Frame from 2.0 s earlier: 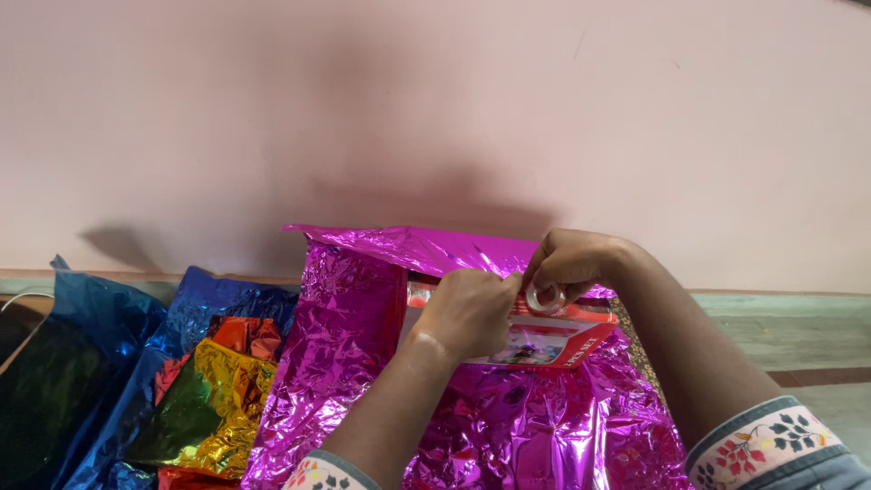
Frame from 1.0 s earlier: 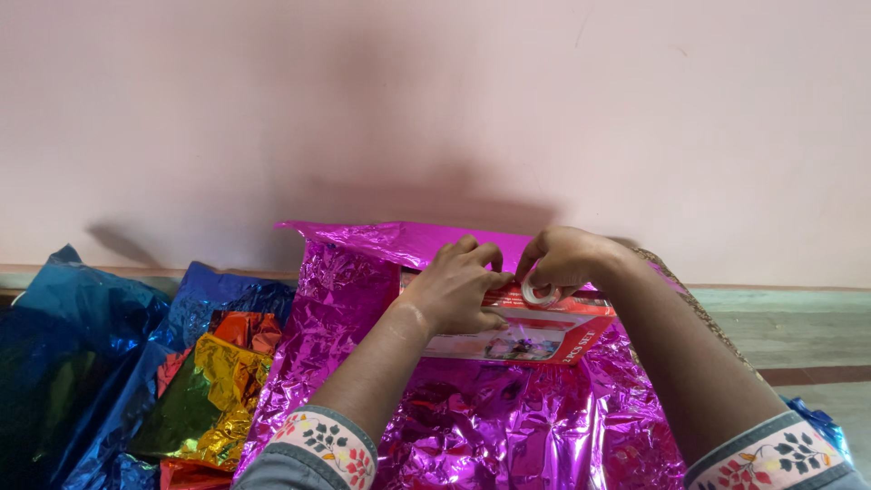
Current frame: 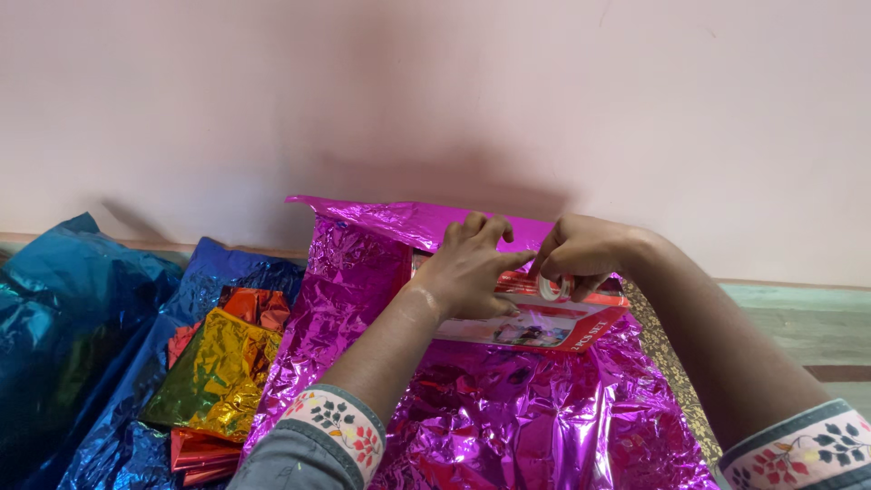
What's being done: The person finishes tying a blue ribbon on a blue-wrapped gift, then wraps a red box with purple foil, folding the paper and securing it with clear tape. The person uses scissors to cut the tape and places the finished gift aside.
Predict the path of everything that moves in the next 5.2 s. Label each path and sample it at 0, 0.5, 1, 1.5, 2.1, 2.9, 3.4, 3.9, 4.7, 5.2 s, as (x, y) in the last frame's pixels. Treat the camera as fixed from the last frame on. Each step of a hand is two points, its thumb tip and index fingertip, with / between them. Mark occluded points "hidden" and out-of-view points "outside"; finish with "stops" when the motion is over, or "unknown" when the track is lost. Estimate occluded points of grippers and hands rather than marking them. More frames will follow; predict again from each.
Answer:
clear tape roll: (551, 283) (551, 277) (553, 278) (548, 275) (547, 269) (538, 261) (520, 237) (531, 239) (528, 252) (519, 239)
yellow-handled scissors: hidden hidden hidden hidden hidden hidden outside outside (761, 391) (614, 308)
left hand: (509, 312)/(524, 271) (508, 310)/(522, 273) (511, 309)/(524, 283) (507, 310)/(523, 272) (547, 307)/(538, 210) (556, 299)/(532, 251) (532, 281)/(511, 247) (544, 280)/(518, 247) (555, 273)/(516, 270) (544, 247)/(508, 268)
right hand: (550, 275)/(533, 280) (555, 285)/(547, 257) (556, 284)/(546, 260) (551, 281)/(545, 249) (553, 272)/(553, 234) (717, 373)/(717, 325) outside outside (717, 401)/(713, 355) (607, 323)/(588, 287)

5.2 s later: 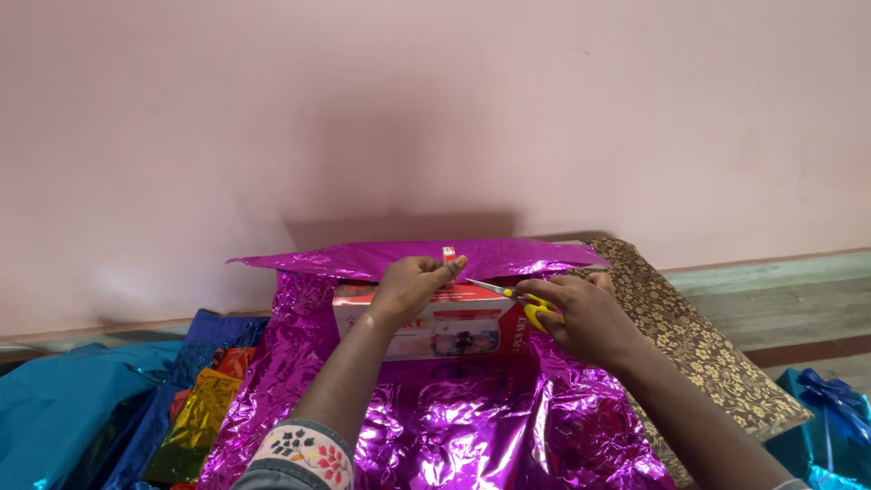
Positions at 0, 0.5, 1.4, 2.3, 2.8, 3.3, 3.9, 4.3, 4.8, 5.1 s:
yellow-handled scissors: (523, 299) (515, 294) (549, 253) (528, 272) (511, 270) (499, 270) (497, 267) (503, 272) (531, 308) (541, 370)
left hand: (464, 259)/(450, 283) (469, 266)/(446, 273) (466, 265)/(444, 266) (469, 264)/(442, 263) (469, 261)/(450, 275) (472, 264)/(455, 272) (472, 263)/(456, 266) stops
right hand: (534, 315)/(515, 287) (519, 318)/(507, 282) (561, 266)/(546, 244) (545, 283)/(518, 259) (528, 284)/(501, 261) (524, 277)/(487, 262) (522, 278)/(489, 261) (529, 281)/(494, 266) (542, 316)/(522, 298) (550, 377)/(536, 355)

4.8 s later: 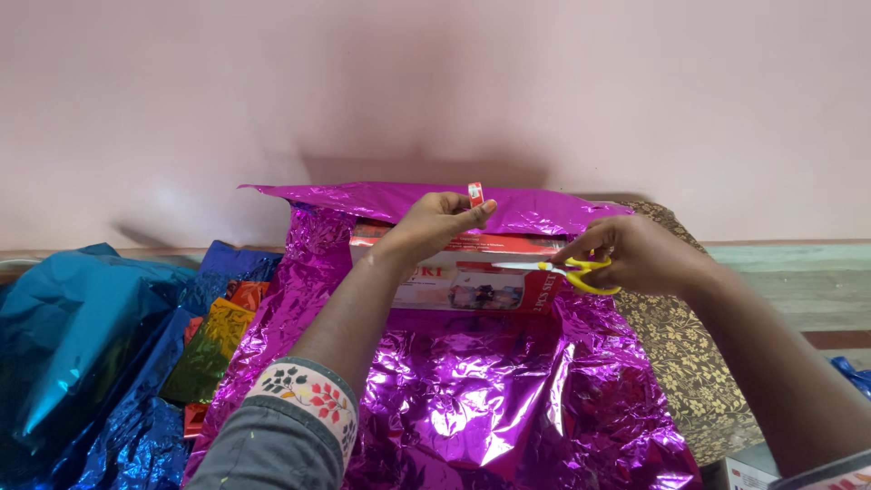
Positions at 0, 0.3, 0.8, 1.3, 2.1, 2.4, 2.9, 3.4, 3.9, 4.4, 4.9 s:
clear tape roll: (475, 196) (476, 198) (478, 198) (531, 200) (655, 329) (731, 394) (725, 429) (708, 425) (723, 435) stops
yellow-handled scissors: (562, 269) (563, 335) (548, 364) stops
left hand: (493, 207)/(482, 222) (492, 205)/(486, 218) (496, 206)/(487, 214) (547, 193)/(526, 231) (633, 305)/(637, 264) (715, 379)/(709, 356) (718, 439)/(728, 448) (689, 416)/(702, 446) (576, 307)/(564, 302) (463, 274)/(471, 235) (461, 264)/(467, 234)
right hand: (571, 280)/(551, 260) (570, 343)/(558, 321) (564, 362)/(550, 355) (560, 258)/(555, 238) (669, 338)/(669, 327) (748, 366)/(745, 363) (704, 392)/(704, 378) (688, 388)/(703, 353) (612, 301)/(622, 272) (501, 279)/(489, 237) (531, 352)/(540, 315)

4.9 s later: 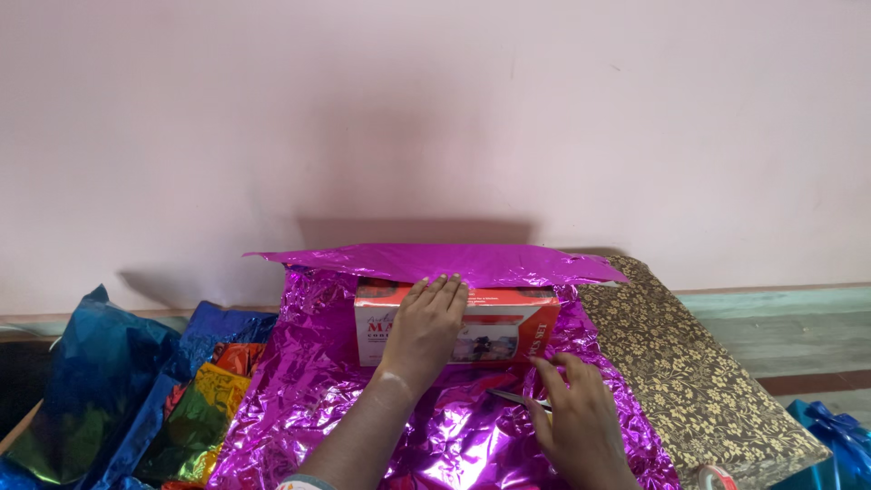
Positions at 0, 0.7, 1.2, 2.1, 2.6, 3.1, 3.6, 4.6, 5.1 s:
yellow-handled scissors: (528, 402) (611, 367) (679, 386) stops
purple foil sheet: (449, 385) (449, 385) (449, 385) (450, 398) (446, 403) (454, 414) (452, 449) (451, 452) (448, 435)
red product box: (459, 324) (459, 324) (459, 324) (458, 322) (458, 318) (464, 328) (466, 361) (481, 423) (485, 408)
left hand: (457, 312)/(462, 282) (456, 309)/(465, 280) (459, 308)/(469, 280) (457, 308)/(469, 279) (451, 305)/(466, 274) (458, 324)/(474, 291) (480, 367)/(476, 328) (462, 365)/(495, 325) (461, 368)/(510, 335)
right hand: (528, 400)/(536, 362) (614, 383)/(621, 373) (538, 396)/(529, 375) (462, 456)/(478, 392) outside/(461, 463) (495, 324)/(491, 277) (515, 364)/(495, 332) (473, 481)/(474, 439) outside/(460, 424)

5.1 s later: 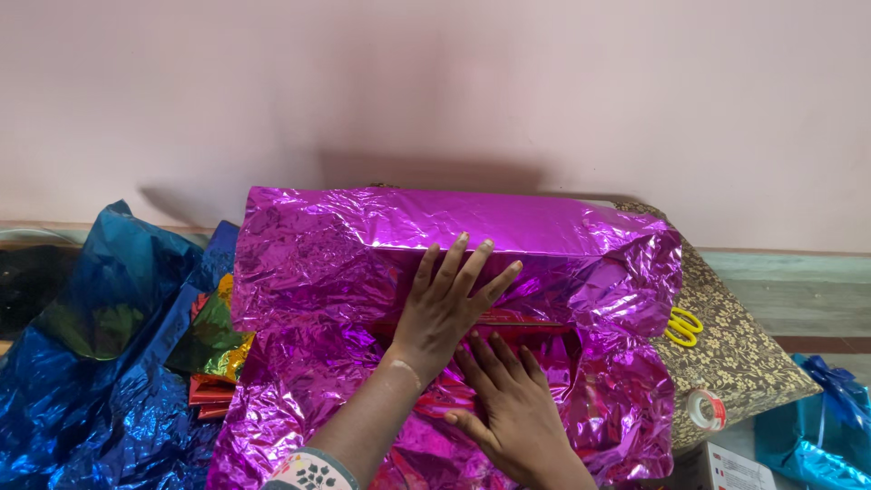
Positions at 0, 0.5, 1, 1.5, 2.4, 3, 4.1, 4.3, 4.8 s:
purple foil sheet: (456, 333) (459, 325) (453, 325) (452, 318) (436, 325) (441, 326) (458, 293) (461, 285) (461, 264)
left hand: (468, 294)/(519, 262) (470, 295)/(511, 251) (464, 301)/(518, 256) (465, 303)/(524, 254) (464, 296)/(515, 248) (466, 293)/(514, 245) (530, 274)/(507, 202) (543, 295)/(497, 203) (484, 246)/(508, 188)
right hand: (446, 414)/(464, 344) (435, 429)/(464, 349) (620, 233)/(610, 222) (606, 228)/(601, 226) outside outside/(533, 402) (551, 320)/(540, 303) (555, 280)/(539, 260) (528, 233)/(529, 216)

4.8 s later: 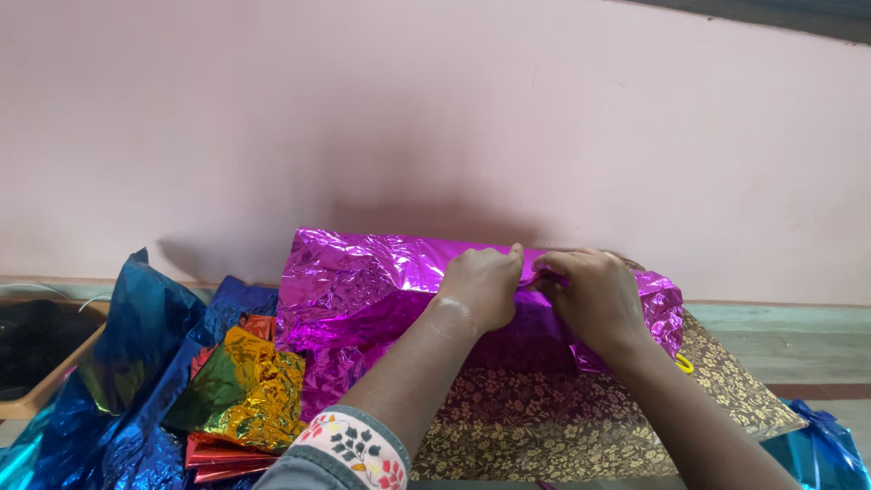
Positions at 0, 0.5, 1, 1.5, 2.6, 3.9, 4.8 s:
purple foil sheet: (476, 310) (483, 320) (495, 313) (498, 311) (496, 317) (500, 315) (490, 316)
left hand: (498, 294)/(518, 244) (490, 288)/(514, 279) (509, 275)/(507, 279) (510, 271)/(507, 274) (481, 308)/(495, 265) (282, 218)/(278, 209) (483, 275)/(471, 266)
right hand: (538, 281)/(539, 267) (675, 346)/(672, 331) (748, 262)/(744, 249) (536, 370)/(534, 336) (518, 346)/(540, 307) (520, 342)/(532, 300) (527, 331)/(534, 301)

